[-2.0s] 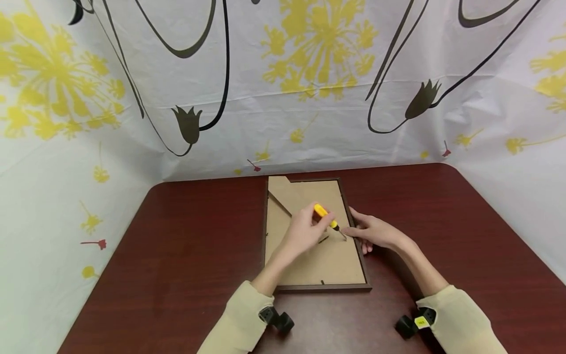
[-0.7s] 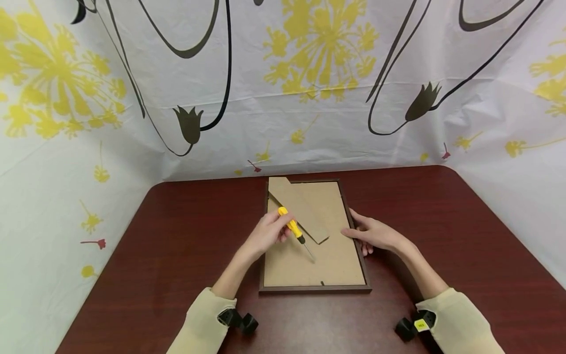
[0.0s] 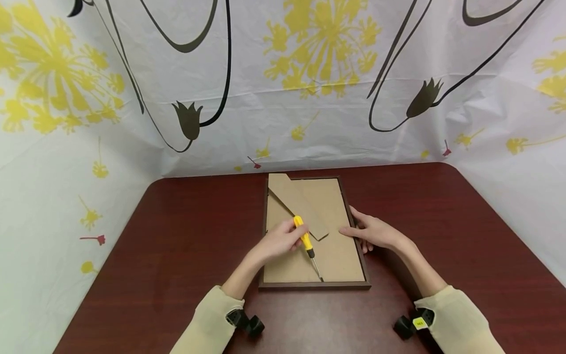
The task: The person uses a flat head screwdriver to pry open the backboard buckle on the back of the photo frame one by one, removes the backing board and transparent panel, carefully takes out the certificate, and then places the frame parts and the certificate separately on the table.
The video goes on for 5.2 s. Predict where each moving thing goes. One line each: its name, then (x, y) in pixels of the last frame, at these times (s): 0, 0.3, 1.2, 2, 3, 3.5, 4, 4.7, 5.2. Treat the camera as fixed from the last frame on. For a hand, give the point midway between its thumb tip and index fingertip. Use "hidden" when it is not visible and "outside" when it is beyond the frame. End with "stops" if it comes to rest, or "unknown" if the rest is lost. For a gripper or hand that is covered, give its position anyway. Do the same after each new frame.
yellow-handled flat head screwdriver: (308, 246) (310, 245) (318, 248) (312, 246) (322, 264) (322, 256) (308, 234) (278, 218) (272, 214)
left hand: (312, 233) (314, 232) (324, 239) (318, 238) (330, 271) (330, 254) (313, 225) (280, 208) (273, 206)
right hand: (351, 217) (351, 217) (351, 217) (350, 217) (351, 217) (351, 217) (352, 218) (357, 228) (365, 252)

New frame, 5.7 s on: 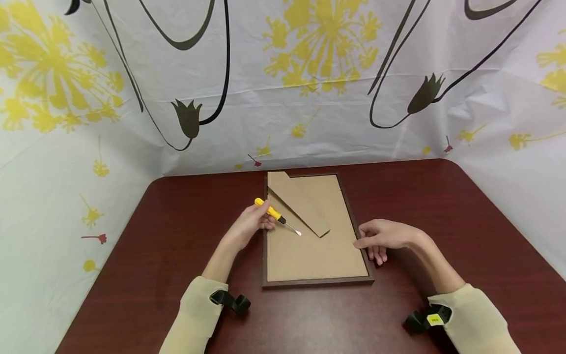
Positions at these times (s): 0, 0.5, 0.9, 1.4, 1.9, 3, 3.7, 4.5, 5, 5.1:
yellow-handled flat head screwdriver: (276, 215) (285, 227) (278, 212) (282, 223) (294, 235) (272, 231) (268, 215) (266, 219) stops
brown wooden photo frame: (311, 226) (315, 222) (315, 222) (313, 222) (310, 227) (316, 224) (317, 224) (311, 217) (306, 211) (306, 211)
left hand: (278, 209) (288, 218) (279, 205) (285, 214) (297, 225) (274, 221) (269, 208) (267, 212) stops
right hand: (367, 247) (368, 225) (380, 239) (382, 232) (384, 213) (380, 221) (382, 252) (376, 244) (373, 227) (373, 227)

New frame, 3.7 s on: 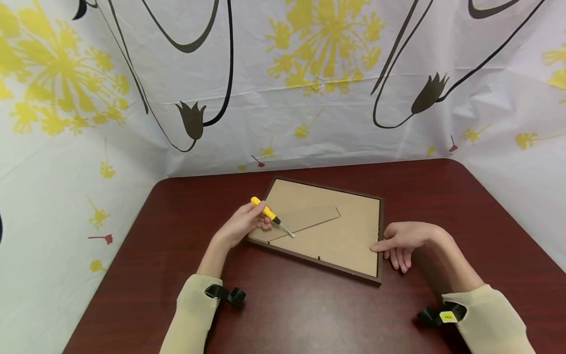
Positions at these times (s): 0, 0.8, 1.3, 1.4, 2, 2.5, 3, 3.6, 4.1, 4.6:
yellow-handled flat head screwdriver: (272, 215) (269, 219) (272, 223) (271, 222) (265, 213) (266, 214) (263, 215) (266, 219) (268, 220) (270, 230)
brown wooden photo frame: (320, 224) (315, 218) (309, 212) stops
left hand: (273, 208) (271, 212) (273, 218) (272, 216) (270, 204) (272, 206) (270, 206) (272, 210) (275, 214) (278, 227)
right hand: (386, 252) (380, 245) (377, 228) (377, 227) unknown

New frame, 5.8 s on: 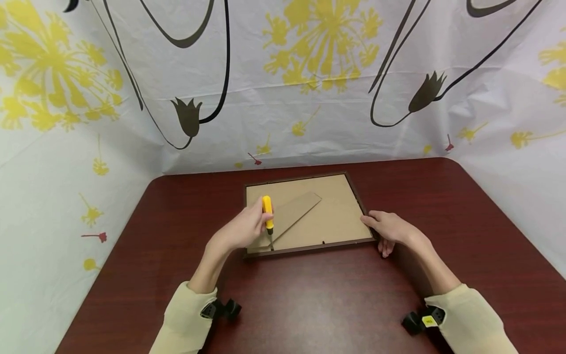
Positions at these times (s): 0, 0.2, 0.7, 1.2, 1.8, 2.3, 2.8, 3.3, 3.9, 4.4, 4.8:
yellow-handled flat head screwdriver: (269, 223) (269, 227) (269, 238) (264, 227) (267, 227) (267, 237) (262, 229) (262, 231) (263, 239) (262, 232) (254, 218)
left hand: (277, 216) (277, 220) (277, 237) (271, 219) (275, 220) (274, 238) (269, 222) (269, 226) (272, 244) (270, 229) (257, 211)

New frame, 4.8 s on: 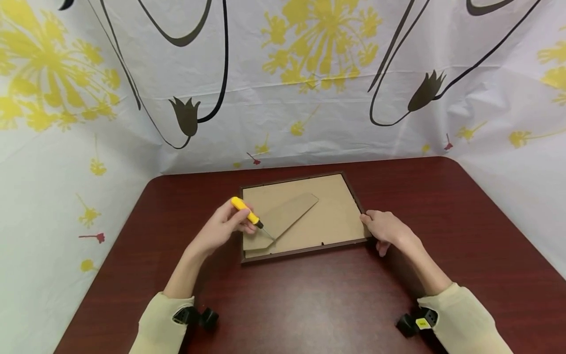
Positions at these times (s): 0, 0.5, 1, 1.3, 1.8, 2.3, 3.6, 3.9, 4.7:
yellow-handled flat head screwdriver: (253, 218) (256, 209) (274, 204) (286, 206) (304, 209) (305, 214) (313, 224) stops
left hand: (256, 211) (260, 200) (278, 195) (291, 196) (309, 198) (310, 203) (320, 225) (322, 231) (319, 227)

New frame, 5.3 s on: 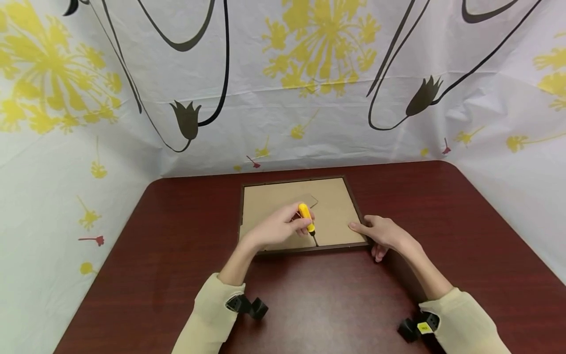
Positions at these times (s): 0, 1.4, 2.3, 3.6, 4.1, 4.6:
yellow-handled flat head screwdriver: (310, 225) (252, 191) (215, 214) (209, 249) (210, 256) (210, 257)
left hand: (317, 222) (257, 180) (222, 198) (218, 239) (219, 248) (218, 235)
right hand: (363, 220) (367, 231) (366, 227) unknown

